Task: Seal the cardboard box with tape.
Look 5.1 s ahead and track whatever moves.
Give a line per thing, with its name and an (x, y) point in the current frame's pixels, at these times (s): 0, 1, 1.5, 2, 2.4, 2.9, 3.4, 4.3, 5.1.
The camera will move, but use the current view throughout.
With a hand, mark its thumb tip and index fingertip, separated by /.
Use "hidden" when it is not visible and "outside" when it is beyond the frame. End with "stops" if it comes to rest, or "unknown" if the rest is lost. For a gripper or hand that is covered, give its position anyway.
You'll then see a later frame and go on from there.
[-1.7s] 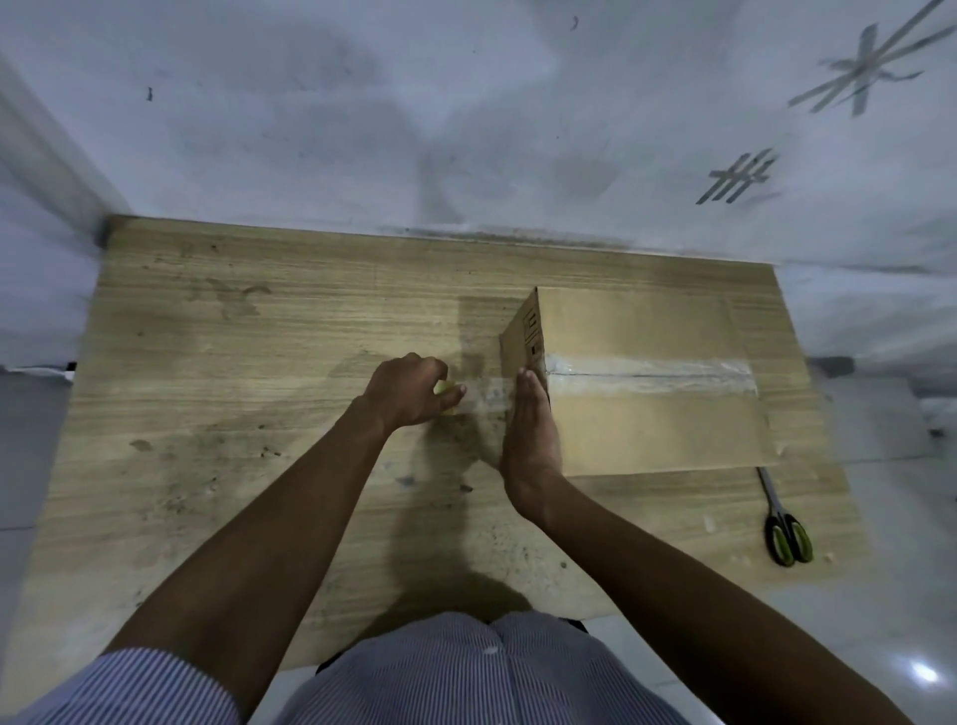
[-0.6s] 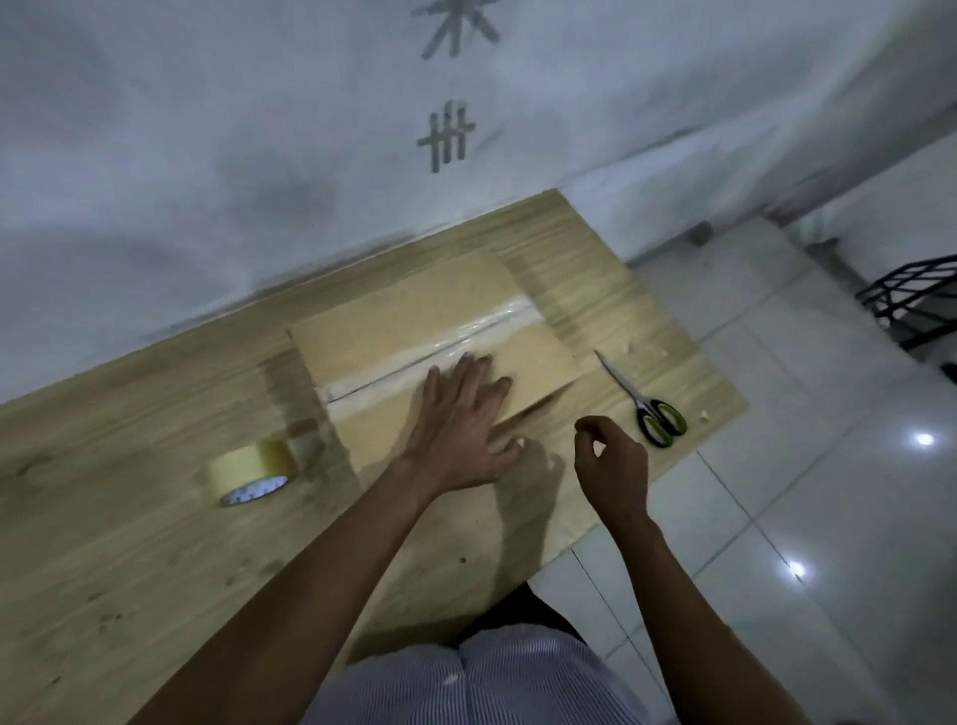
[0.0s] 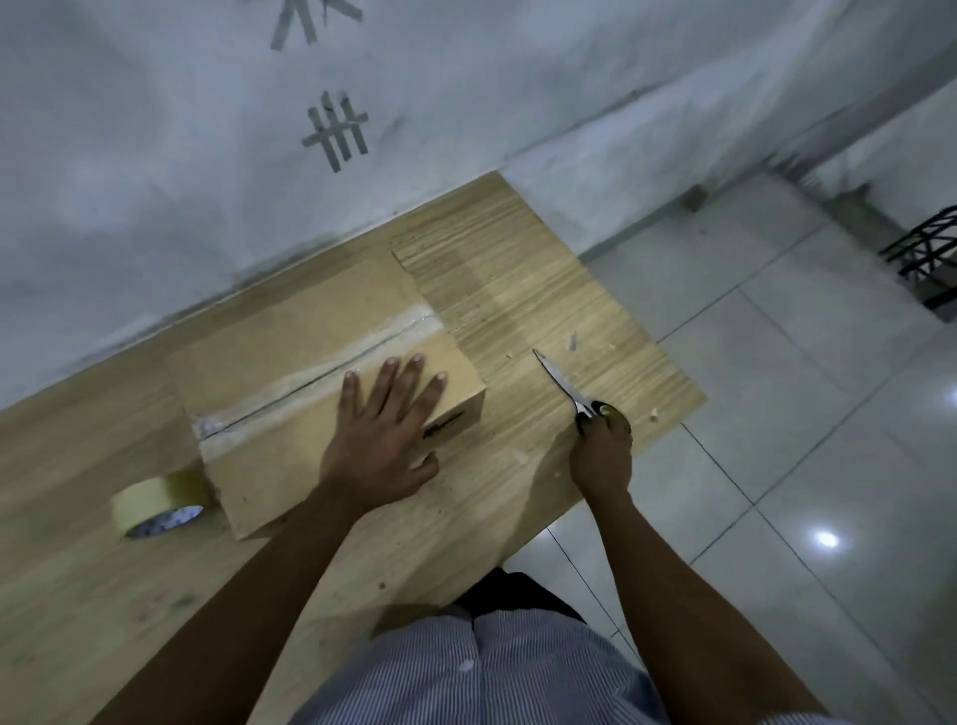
roll of clear yellowish tape: (160, 505) (160, 505) (163, 505) (145, 516) (139, 526) (164, 518) (135, 540) (266, 637) (529, 483)
black and green scissors: (582, 402) (386, 436) (215, 617) (188, 546) (192, 542) (213, 540) (239, 550) (493, 556) (550, 426)
left hand: (439, 459)/(434, 375) (296, 481)/(264, 418) (144, 530)/(143, 486) (116, 547)/(142, 496) (162, 500)/(162, 467) (180, 505)/(212, 460) (165, 517)/(189, 494) (320, 589)/(320, 588) (530, 435)/(535, 430)
right hand: (584, 433)/(588, 423) (344, 489)/(361, 477) (152, 652)/(222, 664) (141, 554)/(173, 597) (142, 553)/(173, 565) (166, 557)/(192, 579) (198, 562)/(231, 599) (481, 588)/(507, 612) (562, 443)/(580, 437)

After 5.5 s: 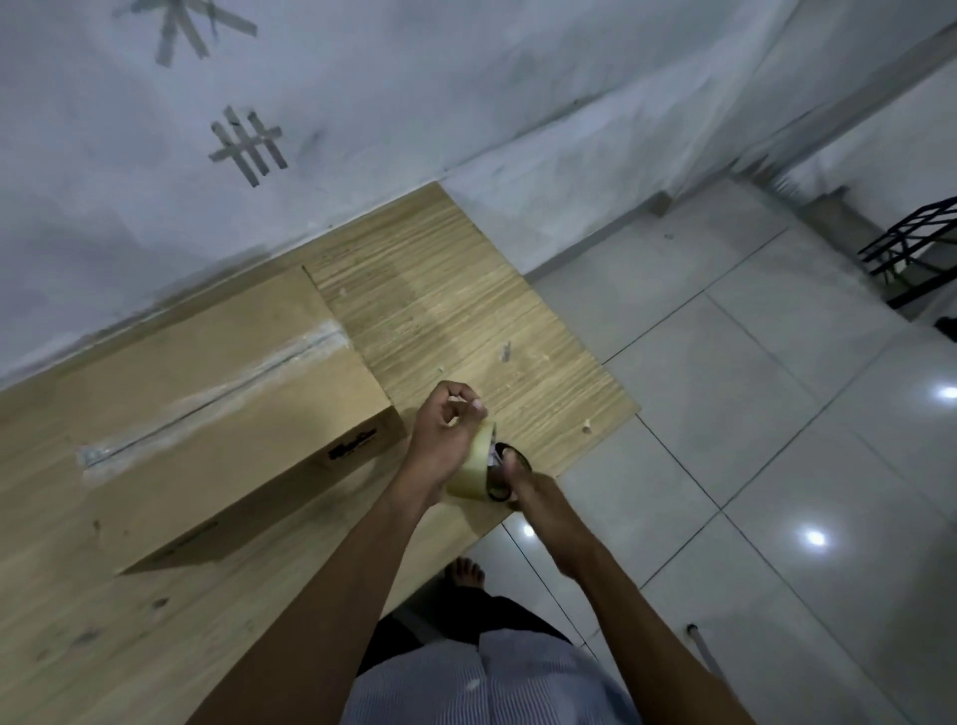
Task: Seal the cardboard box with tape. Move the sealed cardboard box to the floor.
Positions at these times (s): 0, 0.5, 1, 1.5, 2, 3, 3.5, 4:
brown cardboard box: (227, 422) (227, 422) (227, 422) (227, 422) (227, 422) (244, 407) (242, 407) (217, 395)
roll of clear yellowish tape: (473, 462) (544, 408) (554, 399) (546, 402) stops
left hand: (481, 404)/(480, 404) (536, 362)/(532, 358) (523, 380)/(525, 380) (517, 380)/(494, 390) (494, 350)/(483, 350) (161, 412)/(109, 445) (129, 476)/(142, 460) (100, 471)/(112, 434)
right hand: (495, 460)/(474, 480) (520, 433)/(530, 430) (542, 416)/(560, 413) (530, 414)/(553, 413) (505, 376)/(521, 357) (283, 352)/(309, 344) (334, 369)/(332, 365) (317, 379)/(322, 365)

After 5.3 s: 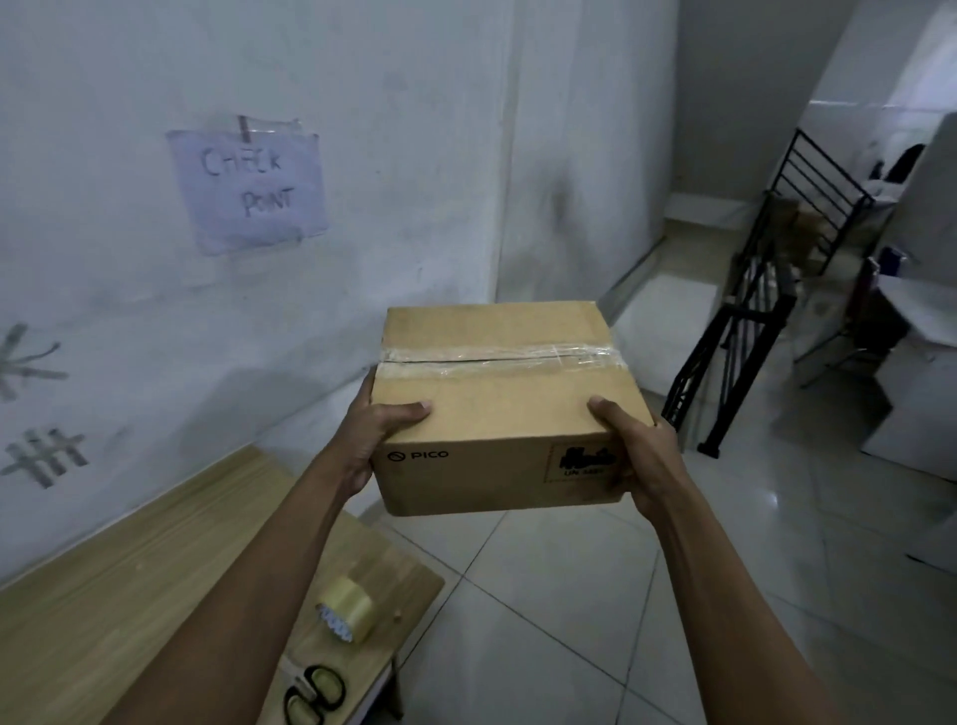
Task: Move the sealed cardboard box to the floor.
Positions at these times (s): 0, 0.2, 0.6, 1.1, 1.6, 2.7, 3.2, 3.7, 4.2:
brown cardboard box: (508, 404) (539, 389) (563, 348) (559, 328) (504, 330) (399, 420) (390, 520) (389, 567) (363, 555)
left hand: (435, 407)/(415, 368) (481, 372)/(460, 345) (521, 322)/(500, 305) (537, 307)/(511, 298) (494, 310)/(465, 309) (413, 405)/(384, 407) (396, 525)/(376, 523) (392, 576)/(370, 575) (359, 570)/(339, 571)
right hand: (592, 400)/(611, 402) (614, 376)/(634, 376) (624, 336)/(643, 342) (615, 306)/(624, 309) (558, 294)/(561, 293) (443, 372)/(442, 375) (423, 479)/(423, 477) (421, 534)/(421, 526) (396, 528)/(399, 521)

